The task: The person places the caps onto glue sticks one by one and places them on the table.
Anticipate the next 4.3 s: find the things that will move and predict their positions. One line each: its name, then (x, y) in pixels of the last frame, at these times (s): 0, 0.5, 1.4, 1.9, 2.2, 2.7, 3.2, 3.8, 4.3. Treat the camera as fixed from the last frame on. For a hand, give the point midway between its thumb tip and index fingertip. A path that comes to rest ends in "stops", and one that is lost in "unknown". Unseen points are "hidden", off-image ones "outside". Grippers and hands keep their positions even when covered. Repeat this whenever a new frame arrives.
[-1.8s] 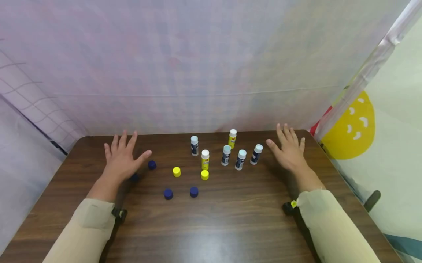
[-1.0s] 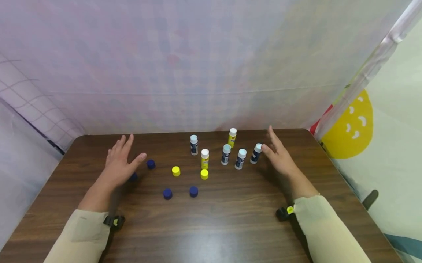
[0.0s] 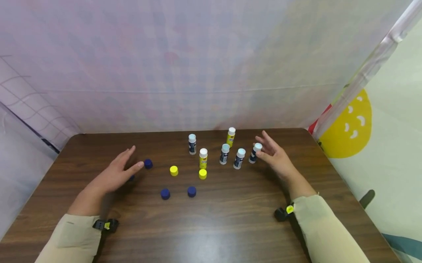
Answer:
left hand: (147, 154) (147, 165) (144, 178) (144, 178) (144, 178) (144, 177) (146, 175) (148, 174) (151, 171)
right hand: (264, 141) (260, 145) (257, 150) (257, 151) (257, 151) (258, 151) stops

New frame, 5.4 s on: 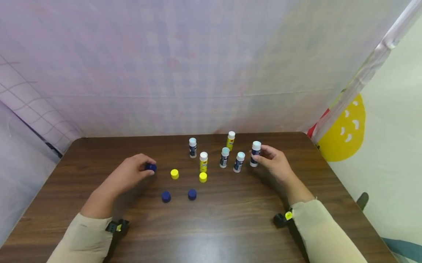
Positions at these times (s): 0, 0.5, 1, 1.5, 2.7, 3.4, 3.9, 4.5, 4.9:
navy blue glue stick: (255, 154) (254, 153) (247, 153) (234, 153) (210, 170) (208, 175) (209, 176) (210, 176) (212, 174)
navy blue cap: (151, 168) (160, 164) (169, 160) (179, 159) (190, 167) (194, 169) (195, 172) stops
left hand: (163, 167) (171, 164) (180, 160) (189, 160) (200, 168) (204, 171) (206, 173) stops
right hand: (257, 152) (257, 151) (250, 151) (238, 151) (215, 169) (211, 174) stops

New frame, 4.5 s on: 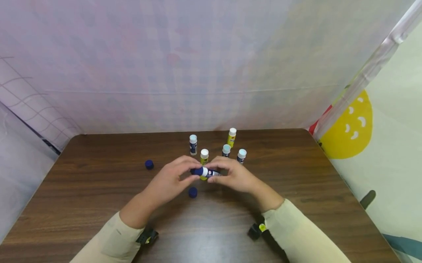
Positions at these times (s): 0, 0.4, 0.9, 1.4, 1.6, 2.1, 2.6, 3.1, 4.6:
navy blue glue stick: (210, 174) (212, 173) (213, 171) (213, 172) (213, 172) (212, 172) (212, 173) (212, 173) (231, 144)
navy blue cap: (196, 171) (197, 171) (197, 170) (199, 172) (199, 172) (199, 172) (199, 171) (199, 171) (226, 136)
left hand: (207, 173) (207, 173) (206, 172) (208, 173) (208, 173) (208, 172) (208, 172) (208, 171) (197, 170)
right hand: (212, 175) (212, 173) (213, 172) (213, 172) (213, 173) (212, 173) (211, 173) (211, 174) (235, 143)

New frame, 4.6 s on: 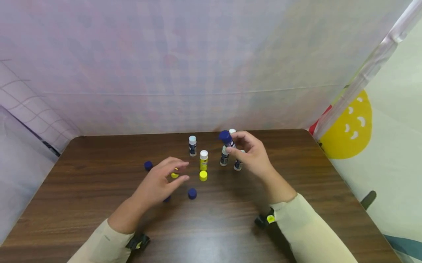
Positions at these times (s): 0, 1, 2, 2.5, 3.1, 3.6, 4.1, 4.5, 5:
navy blue glue stick: (229, 145) (250, 128) (254, 130) stops
navy blue cap: (225, 137) (251, 117) (256, 121) stops
left hand: (195, 171) (192, 171) (190, 174) (188, 178) (187, 182) (187, 187) (184, 192) (180, 194) (176, 195)
right hand: (233, 144) (254, 125) (258, 127) stops

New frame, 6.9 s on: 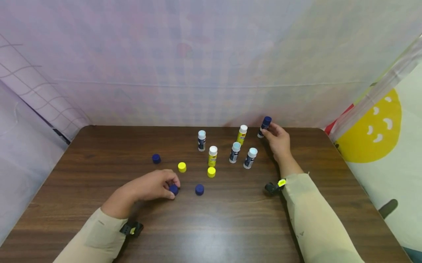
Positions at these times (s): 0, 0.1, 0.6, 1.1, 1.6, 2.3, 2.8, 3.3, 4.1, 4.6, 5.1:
navy blue cap: (173, 189) (173, 189) (174, 190) (177, 186) (179, 181) (182, 174) (182, 175) (182, 175) (183, 175) (183, 174) (183, 171)
left hand: (184, 191) (184, 191) (185, 191) (188, 186) (190, 180) (192, 174) (192, 175) (192, 176) (192, 175) (192, 175) (193, 171)
right hand: (269, 126) (269, 126) (273, 125) (275, 126) (277, 130) (271, 134) (263, 140) (257, 148) (254, 155) stops

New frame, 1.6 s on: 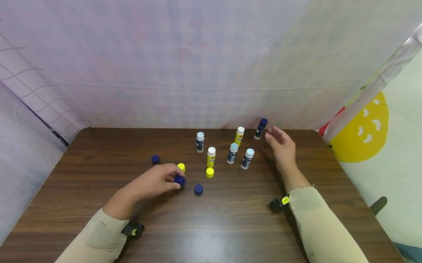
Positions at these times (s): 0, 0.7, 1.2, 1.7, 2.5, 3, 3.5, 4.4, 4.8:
navy blue cap: (179, 181) (181, 174) (182, 175) (182, 175) (182, 175) (182, 174) (183, 171) (192, 161) (197, 159)
navy blue glue stick: (247, 159) (247, 159) (247, 159) (247, 159) (247, 159) (247, 159) (248, 158) (240, 157) (231, 157)
left hand: (190, 180) (191, 174) (191, 175) (192, 176) (191, 175) (192, 175) (193, 171) (202, 162) (207, 159)
right hand: (273, 131) (267, 135) (260, 141) (254, 149) (251, 155) (250, 156) (250, 155) (243, 154) (235, 153)

